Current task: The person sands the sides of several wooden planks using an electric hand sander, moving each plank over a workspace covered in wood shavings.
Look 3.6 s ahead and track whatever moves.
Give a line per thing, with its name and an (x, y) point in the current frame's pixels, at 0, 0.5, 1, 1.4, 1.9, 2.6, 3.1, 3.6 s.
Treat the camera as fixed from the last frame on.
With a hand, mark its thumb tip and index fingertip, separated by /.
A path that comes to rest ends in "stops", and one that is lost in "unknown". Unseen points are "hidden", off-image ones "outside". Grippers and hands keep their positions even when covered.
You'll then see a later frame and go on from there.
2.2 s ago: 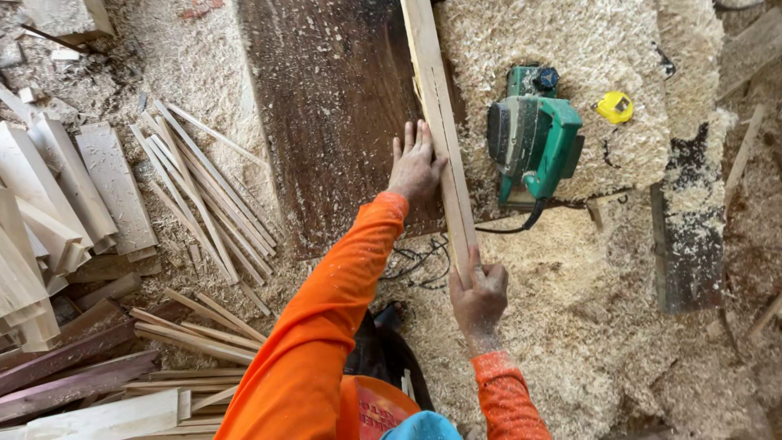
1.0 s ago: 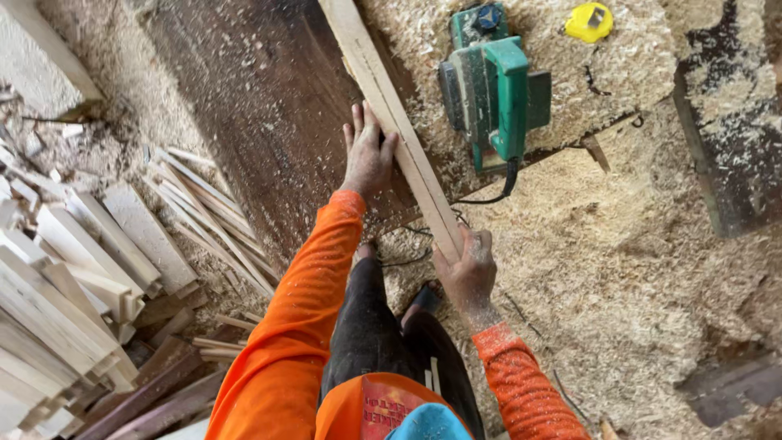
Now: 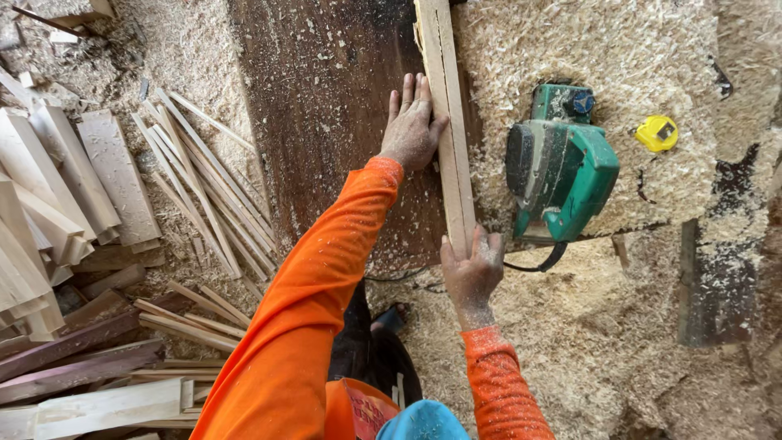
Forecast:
rough-edged wooden plank: (448, 122) (445, 100) (446, 76) (454, 204) (357, 287) (229, 242) (214, 203) (276, 240)
pale tapered wooden strip: hidden hidden hidden hidden (447, 238) (390, 105) (342, 101) (330, 181)
left hand: (444, 115)/(419, 77) (441, 84)/(415, 48) (445, 48)/(416, 15) (467, 291)/(461, 278) (374, 293)/(387, 288) (284, 244)/(268, 244) (263, 216)/(252, 211) (327, 234)/(300, 226)
right hand: (446, 239)/(477, 225) (443, 209)/(473, 194) (442, 171)/(472, 161) (460, 366)/(489, 353) (464, 377)/(476, 370) (432, 254)/(452, 236) (382, 246)/(403, 231) (380, 344)/(376, 323)

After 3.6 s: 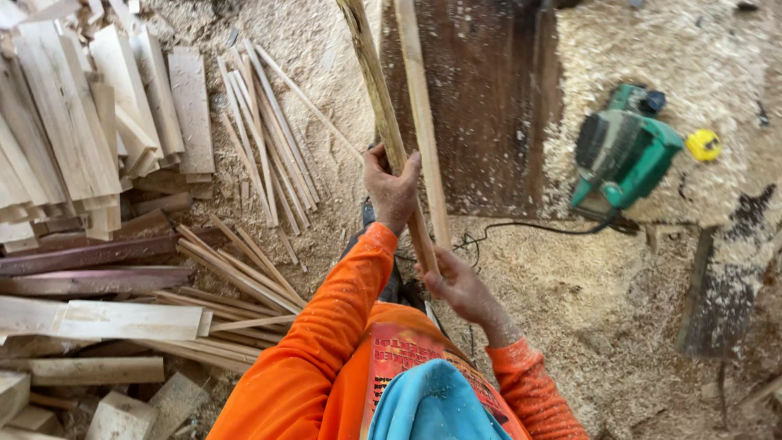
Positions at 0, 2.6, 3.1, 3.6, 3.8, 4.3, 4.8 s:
green electric hand planer: (626, 152) (553, 276) (535, 230) (523, 142) (525, 144) (508, 108) (510, 100)
rough-edged wooden plank: (389, 132) (497, 161) (505, 189) (515, 226) (515, 226) (506, 224) (506, 224)
pale tapered wooden strip: (423, 120) (445, 154) stops
left hand: (417, 154)/(392, 145) (491, 117)/(476, 98) unknown
right hand: (433, 264)/(430, 250) (569, 321)/(545, 320) (541, 274)/(524, 279) (542, 166)/(522, 179) (546, 164)/(525, 177) (539, 118)/(520, 139) (556, 116)/(534, 133)

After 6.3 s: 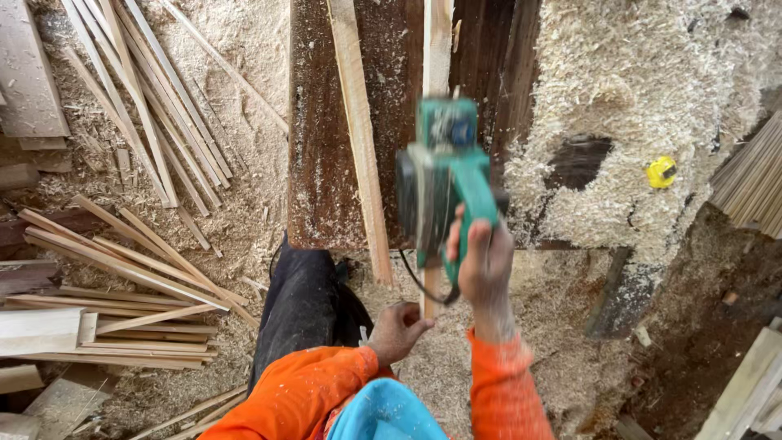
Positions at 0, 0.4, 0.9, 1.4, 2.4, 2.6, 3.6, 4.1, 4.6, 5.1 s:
green electric hand planer: (447, 186) (450, 191) outside (487, 6) (679, 365) (678, 365) (461, 365) (445, 330) (469, 250) (477, 101)
rough-edged wooden plank: (436, 86) (437, 87) (449, 159) (448, 162) (437, 153) (442, 143) (414, 174) (428, 170) (451, 142) (440, 219)
left hand: (431, 321)/(419, 323) (430, 324)/(417, 324) (437, 345)/(425, 340) (435, 357)/(419, 353) (447, 317)/(430, 312) (407, 321)/(392, 324) (401, 232)/(413, 229) (406, 255)/(418, 252) (419, 294)/(429, 289) (418, 313)/(425, 313)
right hand: (484, 224)/(454, 213) (488, 227)/(461, 214) outside outside outside/(679, 428) outside outside/(469, 422) (473, 410)/(448, 385) (510, 315)/(478, 288) (540, 104)/(498, 117)

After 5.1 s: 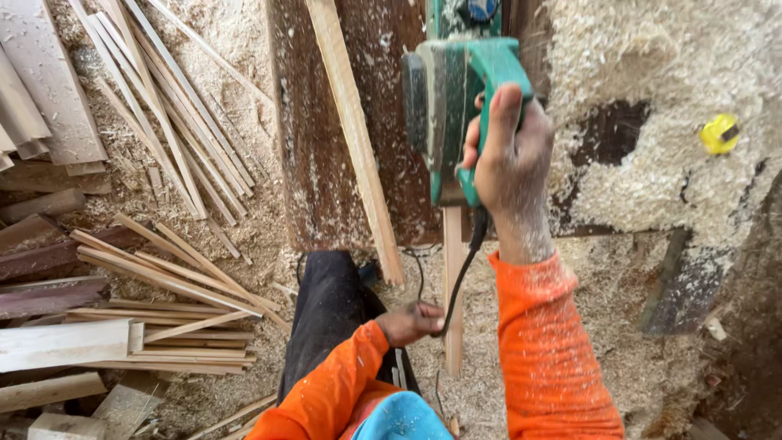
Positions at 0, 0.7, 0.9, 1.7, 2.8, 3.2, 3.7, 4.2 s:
green electric hand planer: (464, 98) (470, 123) (498, 332) (626, 181) (621, 155) stops
rough-edged wooden plank: (453, 226) (448, 239) (451, 134) (458, 166) (495, 135) (501, 106) (507, 52) outside
left hand: (442, 326)/(451, 326) (434, 313)/(448, 311) (433, 304)/(444, 300) (417, 322)/(416, 312) (499, 172)/(482, 116) (510, 115)/(495, 58) (523, 59)/(501, 3) (304, 137)/(241, 123)
right hand: (514, 92)/(482, 112) (533, 137)/(487, 146) (550, 364)/(520, 358) (651, 210)/(628, 216) (467, 285)/(493, 263) (475, 233)/(500, 207) (481, 169)/(511, 139) (488, 111)/(521, 77)

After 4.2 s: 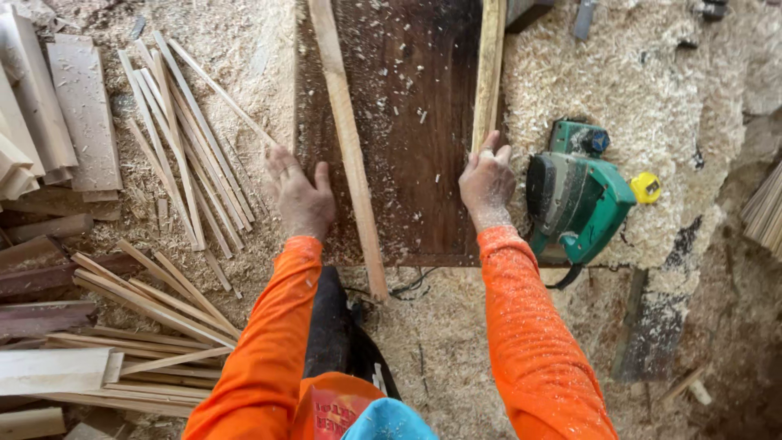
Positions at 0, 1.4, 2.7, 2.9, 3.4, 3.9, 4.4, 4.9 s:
rough-edged wooden plank: (489, 67) (544, 390) (479, 144) (478, 142) (484, 112) (501, 64) (477, 212) (484, 246)
left hand: (324, 161)/(273, 146) (536, 397)/(581, 400) (472, 184)/(467, 141) (475, 175)/(470, 133) (484, 127)/(478, 84) (483, 112)/(462, 72) (468, 281)/(457, 271) (360, 180)/(350, 173)
right hand: (472, 153)/(497, 128) outside (450, 265)/(477, 243) (452, 258)/(482, 234) (460, 210)/(487, 186) (478, 131)/(500, 112) (451, 350)/(465, 337) (458, 365)/(469, 358)

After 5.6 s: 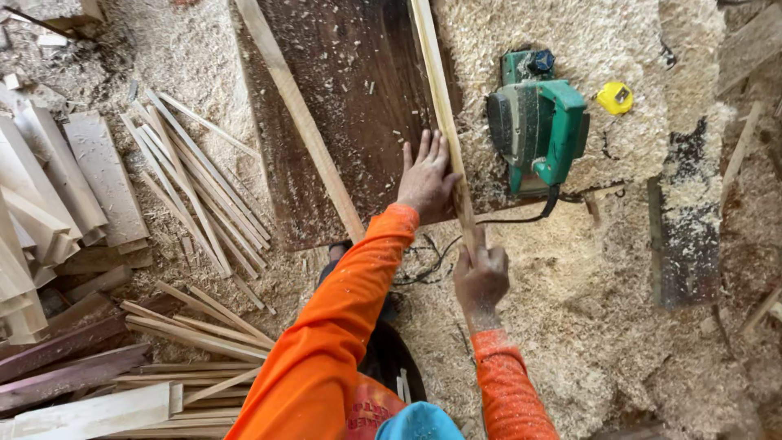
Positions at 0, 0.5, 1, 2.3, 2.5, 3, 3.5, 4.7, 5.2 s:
rough-edged wooden plank: (446, 125) (445, 111) (440, 81) (434, 70) (475, 235) (610, 204) (439, 128) (431, 79) (433, 56)
left hand: (458, 175)/(440, 137) (454, 144)/(435, 109) (447, 86)/(426, 55) (297, 162)/(260, 147) (420, 244)/(446, 219) (589, 278)/(594, 259) (449, 166)/(432, 130) (434, 78)/(416, 43) (433, 63)/(422, 27)
right hand: (464, 245)/(483, 222) (456, 219)/(469, 187) (444, 161)/(458, 132) (453, 193)/(467, 180) (486, 336)/(498, 327) (517, 362)/(541, 338) (461, 275)/(474, 256) (443, 181)/(448, 149) (446, 147)/(449, 114)

